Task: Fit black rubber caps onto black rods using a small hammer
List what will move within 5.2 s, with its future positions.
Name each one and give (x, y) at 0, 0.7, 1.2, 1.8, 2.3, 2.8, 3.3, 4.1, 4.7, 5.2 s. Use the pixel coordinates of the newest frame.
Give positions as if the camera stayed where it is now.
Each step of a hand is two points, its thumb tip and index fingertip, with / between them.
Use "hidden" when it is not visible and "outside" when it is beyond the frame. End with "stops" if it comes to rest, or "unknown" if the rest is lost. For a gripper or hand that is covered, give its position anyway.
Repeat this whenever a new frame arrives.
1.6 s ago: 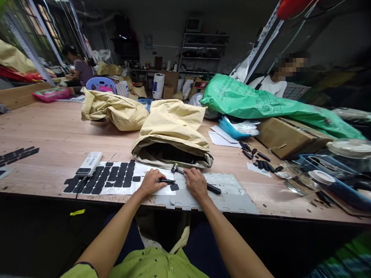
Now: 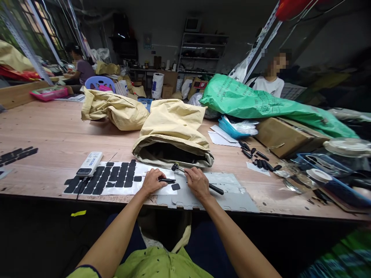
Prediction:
small hammer with black handle: (197, 179) (197, 176) (196, 176) (196, 176) (196, 176) (192, 182) (191, 190) (194, 176) stops
black rod: (166, 180) (176, 212) hidden hidden hidden hidden hidden hidden hidden hidden
black rod: hidden hidden hidden hidden (166, 181) (166, 180) (165, 180) (165, 182) (174, 221) hidden
left hand: (166, 182)/(165, 179) (176, 215)/(176, 209) (173, 182)/(172, 179) (157, 156)/(155, 157) (164, 182)/(164, 179) (165, 183)/(164, 180) (165, 183)/(164, 180) (164, 183)/(164, 181) (169, 223)/(171, 217) (172, 201)/(172, 195)
right hand: (186, 173)/(184, 170) (186, 172)/(184, 169) (186, 172)/(184, 170) (186, 172)/(184, 170) (186, 172)/(184, 170) (182, 175)/(179, 173) (179, 183)/(175, 179) (184, 172)/(182, 170) stops

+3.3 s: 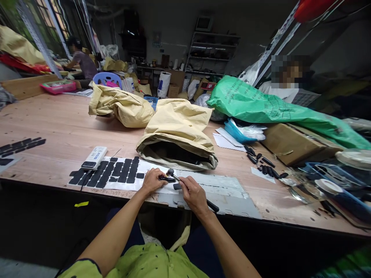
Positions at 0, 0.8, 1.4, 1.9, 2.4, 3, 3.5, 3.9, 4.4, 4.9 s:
small hammer with black handle: (192, 190) (196, 177) (196, 175) (197, 176) (197, 175) (196, 176) (196, 176) (192, 180) (192, 186) (198, 181)
black rod: (166, 179) (167, 181) (173, 220) hidden hidden hidden hidden hidden hidden hidden
left hand: (167, 182)/(166, 179) (165, 182)/(166, 180) (169, 221)/(171, 215) (173, 200)/(173, 194) (157, 154)/(154, 154) (160, 178)/(161, 176) (167, 180)/(166, 177) stops
right hand: (181, 182)/(177, 179) (186, 172)/(184, 170) (186, 172)/(184, 170) (186, 172)/(184, 170) (186, 172)/(184, 170) (186, 172)/(185, 170) (186, 172)/(184, 170) (182, 173)/(179, 171) (181, 179)/(177, 176) (187, 173)/(184, 171)

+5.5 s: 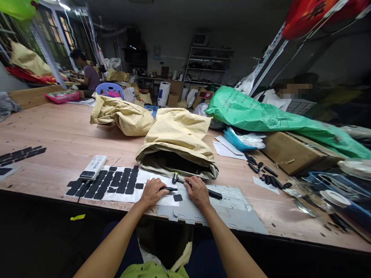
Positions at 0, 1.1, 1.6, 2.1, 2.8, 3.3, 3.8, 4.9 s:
small hammer with black handle: (197, 187) (197, 187) (197, 187) (197, 187) (197, 188) (192, 196) (197, 201) (195, 186)
black rod: hidden hidden hidden hidden (166, 188) (166, 187) (165, 188) (171, 203)
left hand: (168, 190)/(167, 190) (170, 249)/(170, 241) unknown
right hand: (186, 182)/(184, 180) (186, 182)/(185, 181) (187, 182)/(185, 181) (187, 182)/(185, 181) (186, 182)/(184, 180) (179, 190)/(176, 186) (185, 192)/(181, 189) (184, 181)/(182, 178)

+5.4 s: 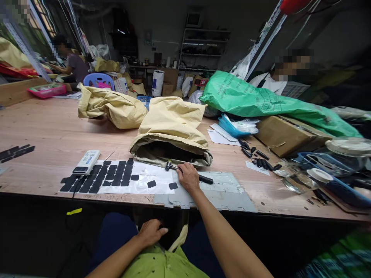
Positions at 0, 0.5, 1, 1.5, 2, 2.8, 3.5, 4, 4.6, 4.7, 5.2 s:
small hammer with black handle: (190, 174) (189, 174) (190, 173) (190, 173) (190, 173) (187, 184) (186, 187) (187, 186) (195, 180) stops
left hand: (166, 229)/(164, 231) (164, 235)/(168, 228) (174, 155)/(175, 155) (169, 158)/(170, 156) (163, 181)/(162, 177) (162, 181)/(161, 176) (162, 182)/(161, 177) (162, 182)/(161, 177) (161, 183)/(161, 178) (161, 183)/(161, 178) (158, 169)/(157, 179)
right hand: (179, 169)/(178, 168) (179, 170)/(178, 168) (179, 169)/(178, 168) (178, 169)/(178, 167) (179, 169)/(178, 168) (175, 176)/(172, 175) (173, 178)/(171, 176) (174, 177)/(172, 176) (183, 170)/(180, 169) stops

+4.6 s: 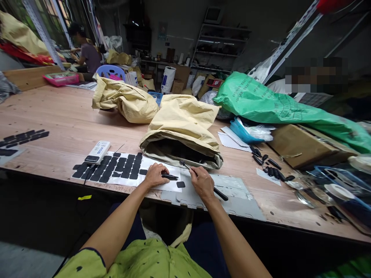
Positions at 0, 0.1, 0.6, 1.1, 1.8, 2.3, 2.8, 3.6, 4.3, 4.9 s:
small hammer with black handle: (203, 181) (203, 179) (201, 179) (201, 179) (201, 179) (201, 179) (201, 179) (201, 179) (194, 186) (200, 185)
left hand: (169, 180)/(169, 175) (169, 180)/(169, 175) (167, 166)/(165, 176) (168, 167)/(164, 178) (176, 230)/(172, 220) (174, 153)/(174, 154) unknown

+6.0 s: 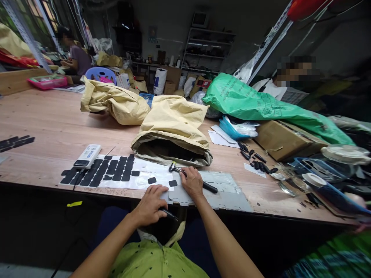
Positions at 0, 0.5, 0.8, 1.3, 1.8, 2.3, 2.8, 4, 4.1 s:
small hammer with black handle: (194, 178) (194, 178) (193, 179) (193, 178) (194, 179) (184, 185) (189, 188) (192, 176) (192, 177)
black rod: hidden hidden hidden (162, 165) (162, 175) (162, 175) (161, 175) (162, 219) hidden
left hand: (166, 214)/(167, 210) (172, 176)/(171, 175) (172, 153)/(168, 156) (163, 167)/(161, 167) (163, 178)/(162, 175) (163, 179)/(162, 176) (163, 179)/(162, 176) (163, 224)/(163, 219) (162, 226)/(163, 217)
right hand: (182, 172)/(181, 171) (182, 172)/(182, 171) (182, 172)/(182, 171) (182, 172)/(182, 171) (183, 171)/(181, 170) (172, 176)/(169, 174) (176, 178)/(174, 177) (181, 170)/(180, 169) (181, 170)/(180, 169)

